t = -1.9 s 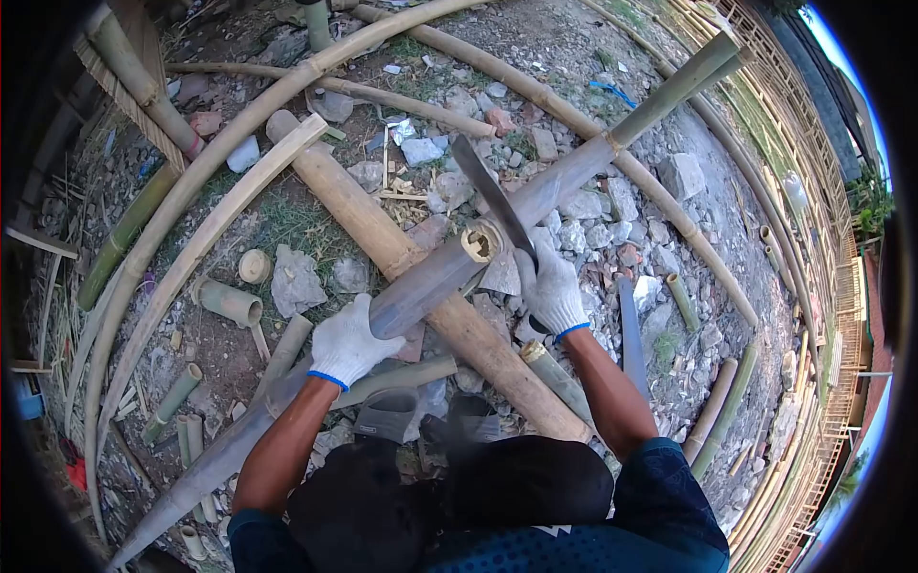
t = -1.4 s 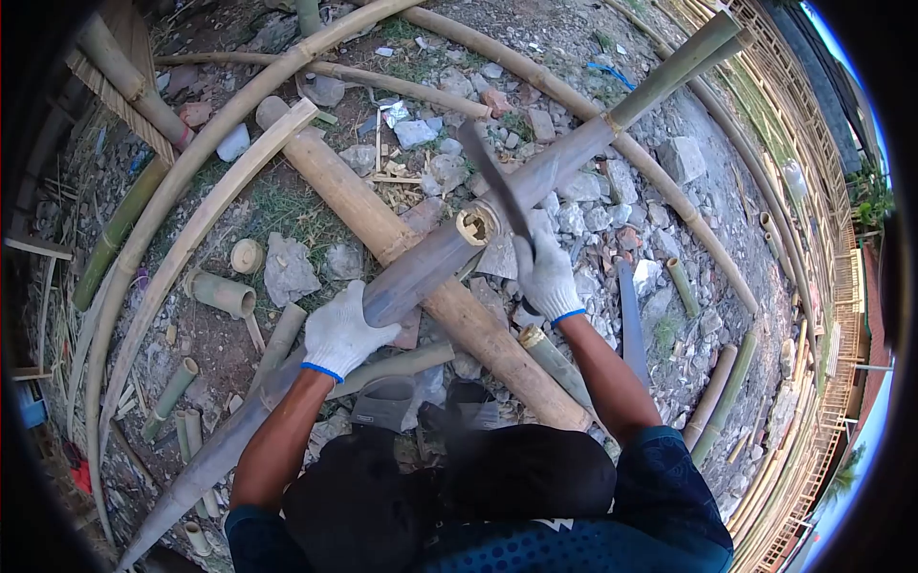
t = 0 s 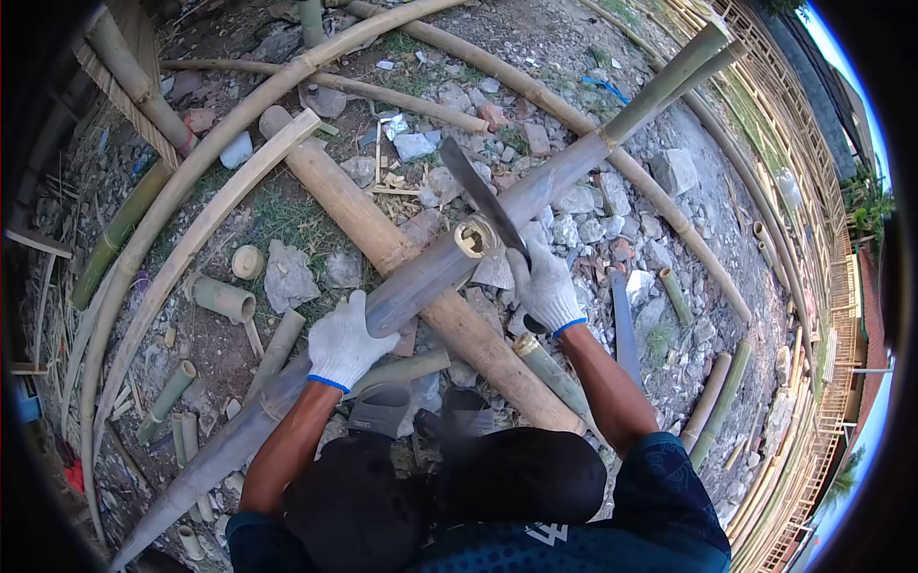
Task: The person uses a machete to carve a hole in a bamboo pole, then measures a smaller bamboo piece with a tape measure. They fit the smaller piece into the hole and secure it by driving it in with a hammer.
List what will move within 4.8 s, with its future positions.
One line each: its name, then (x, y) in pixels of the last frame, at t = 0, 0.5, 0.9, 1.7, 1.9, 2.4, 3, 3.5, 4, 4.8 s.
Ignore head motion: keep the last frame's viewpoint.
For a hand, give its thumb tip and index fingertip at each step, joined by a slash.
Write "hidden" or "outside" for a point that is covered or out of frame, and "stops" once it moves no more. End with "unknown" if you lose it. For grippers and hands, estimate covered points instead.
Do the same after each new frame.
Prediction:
machete: (496, 218) (497, 236) (513, 205) (492, 238) (549, 206) (519, 197) (538, 196) (512, 204) (503, 214) (485, 237)
right hand: (518, 244)/(523, 242) (509, 256)/(516, 241) (516, 251)/(521, 238) (508, 265)/(513, 254) (525, 246)/(528, 244) (524, 241)/(527, 233) (532, 242)/(534, 234) (517, 244)/(524, 235) (511, 252)/(518, 241) (499, 258)/(508, 245)

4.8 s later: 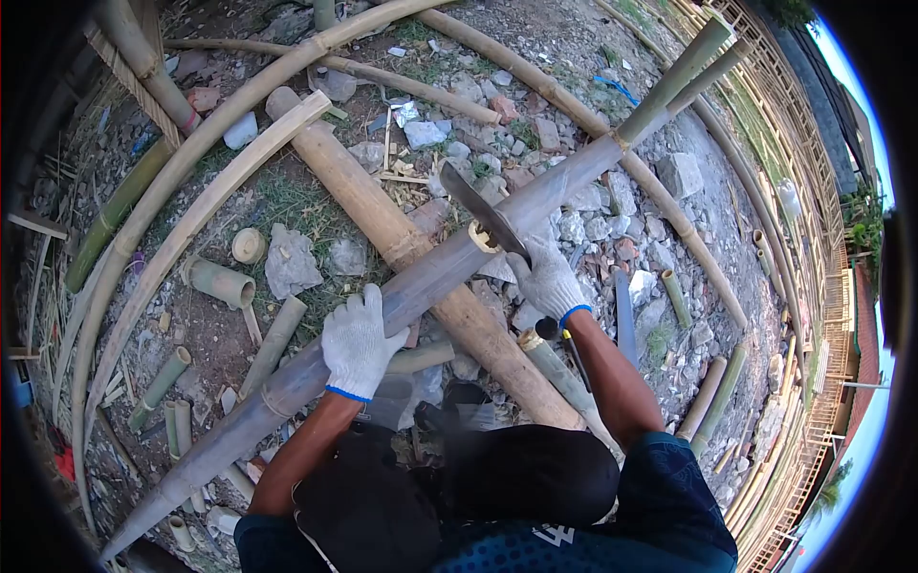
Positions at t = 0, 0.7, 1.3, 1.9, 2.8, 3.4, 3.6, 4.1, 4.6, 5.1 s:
machete: (498, 229) (593, 265) stops
long gray bamboo pole with hole and pegs: (458, 258) (461, 257) (465, 255) (448, 238) (454, 240) (455, 243) (446, 244) (453, 241) (446, 249) (438, 245)
short green-gray bamboo piece: (564, 381) (564, 381) hidden hidden (569, 358) (758, 222) (704, 198) (657, 114) (657, 118) (595, 111)
left hand: (402, 334)/(370, 292) (403, 333)/(371, 291) (385, 360)/(358, 313) (375, 334)/(352, 299) (381, 339)/(350, 299) (375, 343)/(345, 299) (376, 341)/(346, 299) (369, 346)/(342, 295) (361, 352)/(329, 295) (353, 350)/(329, 293)
right hand: (512, 251)/(520, 238) (532, 203)/(531, 218) (517, 189)/(516, 202) (496, 176)/(505, 196) (530, 354)/(544, 343) (820, 214)/(800, 179) (752, 181)/(736, 169) (716, 177)/(691, 136) (630, 177)/(606, 129) (575, 158)/(574, 102)

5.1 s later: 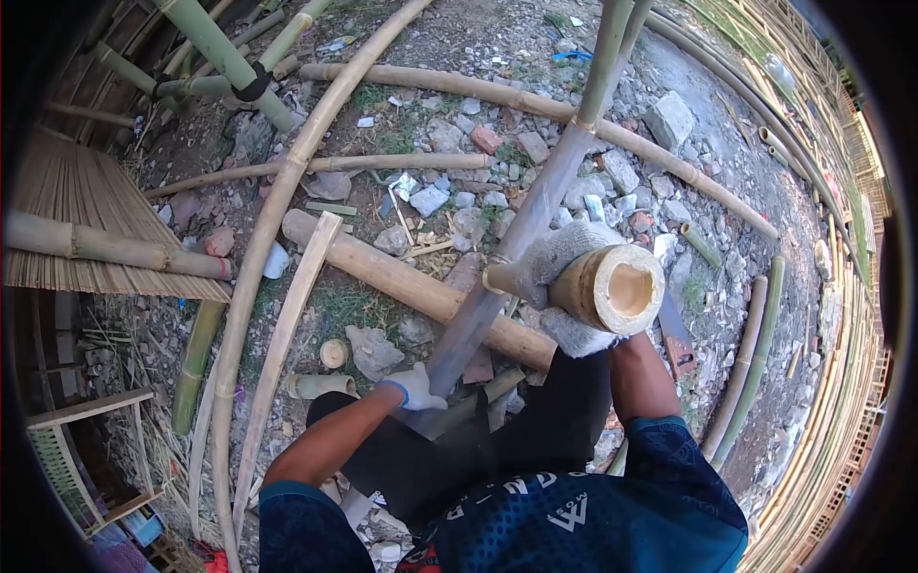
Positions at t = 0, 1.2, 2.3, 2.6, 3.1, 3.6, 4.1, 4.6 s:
short green-gray bamboo piece: (552, 284) (541, 256) (581, 342) stops
left hand: (449, 408)/(414, 369) (468, 371)/(437, 351) (464, 365)/(432, 346) (467, 364)/(437, 347) (465, 403)/(441, 368) (464, 396)/(436, 365) stops
right hand: (547, 318)/(541, 235) (515, 281)/(504, 213) (546, 282)/(573, 252) (486, 246)/(507, 248) (493, 254)/(516, 252) (546, 245)/(546, 247) (630, 202)/(639, 204) (643, 199)/(649, 190)

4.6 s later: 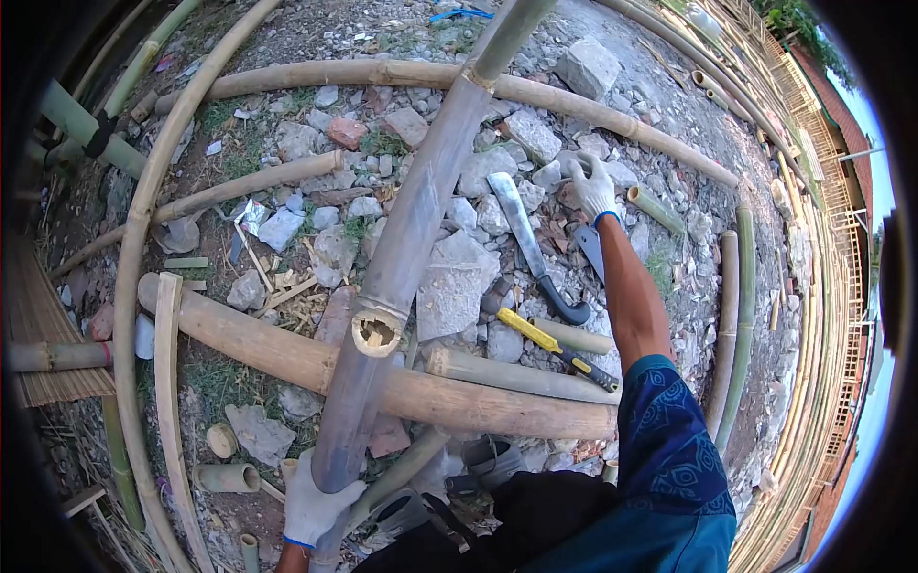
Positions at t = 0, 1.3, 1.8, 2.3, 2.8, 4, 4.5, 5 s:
long gray bamboo pole with hole and pegs: (367, 358) (362, 360) (358, 364) (358, 367) (373, 529) stops
short green-gray bamboo piece: (525, 380) (525, 380) (525, 380) (525, 380) (525, 380) (416, 368) (412, 365) (421, 296)
small gray stone: (572, 165) (434, 61) (439, 63) (457, 80) (457, 80) (457, 80) hidden hidden
left hand: (365, 488)/(327, 453) (363, 480)/(318, 454) (364, 481)/(319, 453) (363, 486)/(314, 449) (415, 476)/(395, 429) (492, 453)/(416, 313) (503, 458)/(343, 242) (508, 442)/(438, 282)
right hand: (571, 164)/(577, 152) (438, 63)/(434, 58) (443, 75)/(441, 67) (441, 212)/(436, 179) (520, 336)/(523, 316) outside/(451, 390) unknown

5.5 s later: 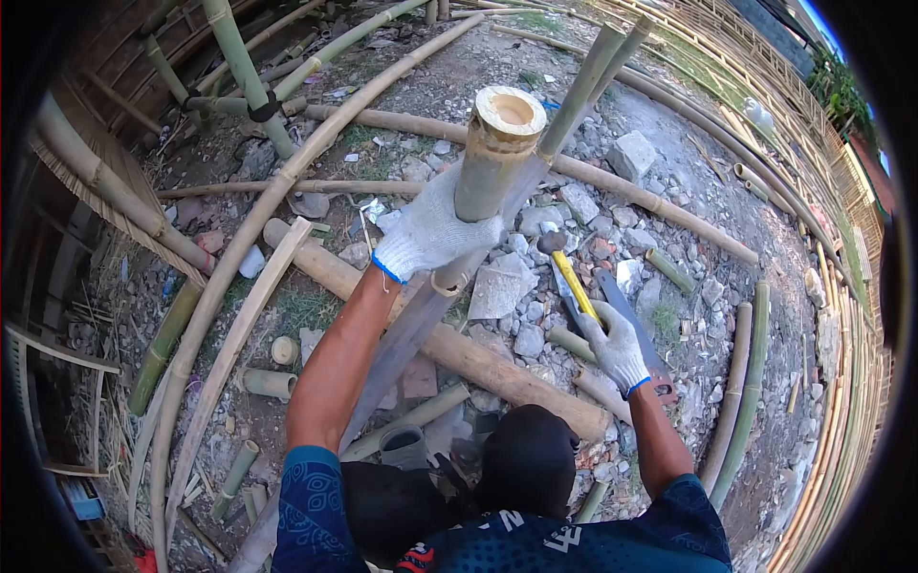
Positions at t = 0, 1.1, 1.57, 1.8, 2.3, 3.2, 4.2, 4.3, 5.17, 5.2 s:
long gray bamboo pole with hole and pegs: (426, 311) (426, 311) (414, 301) (421, 295) (420, 294) (417, 307) (434, 302) (427, 306) (413, 294) (412, 294)
short green-gray bamboo piece: (480, 193) (460, 190) (386, 172) (345, 190) (325, 261) (422, 153) (553, 290) stops
hammer with yellow handle: (578, 291) (707, 68) (557, 6) (539, 159) (549, 327) (486, 313) stops
left hand: (500, 231)/(490, 182) (479, 219)/(477, 180) (403, 166)/(391, 151) (337, 158)/(339, 164) (294, 241)/(298, 239) (359, 344)/(352, 324) (370, 386)/(386, 383) (372, 389)/(386, 380) (371, 385)/(343, 360) (370, 385)/(343, 359)
right hand: (582, 317)/(585, 307) (699, 159)/(684, 67) (594, 82)/(588, 2) (569, 216)/(575, 159) (551, 342)/(565, 321) (444, 251)/(458, 221) (443, 248)/(465, 254) (440, 247)/(459, 253) (442, 240)/(437, 248) (441, 240)/(437, 248)

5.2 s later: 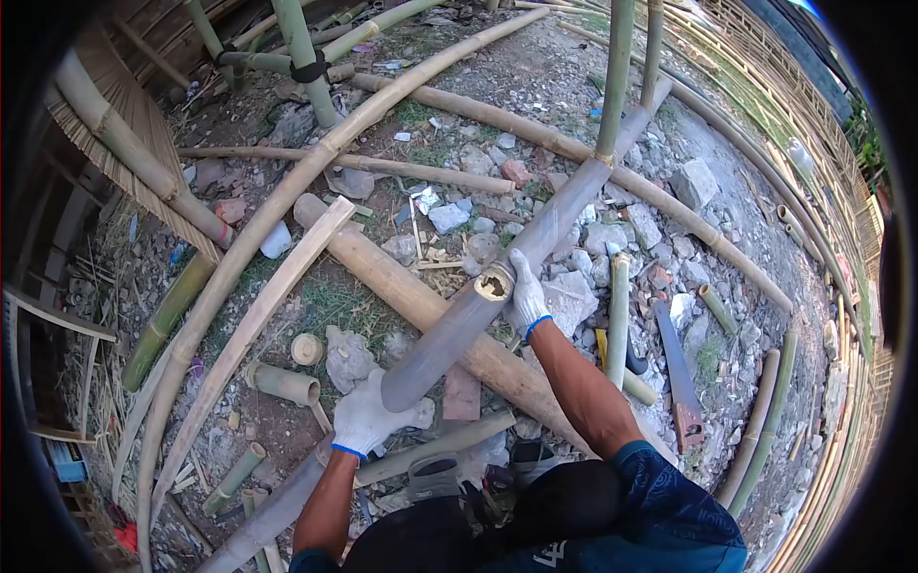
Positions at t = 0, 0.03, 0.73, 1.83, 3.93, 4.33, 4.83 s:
thick tan bamboo piece: hidden hidden hidden hidden (109, 200) (50, 184) hidden
left hand: (418, 413)/(383, 377) (417, 413)/(383, 376) (399, 400)/(400, 388) unknown
right hand: (512, 250)/(500, 256) (510, 250)/(500, 256) (491, 247)/(529, 266) unknown

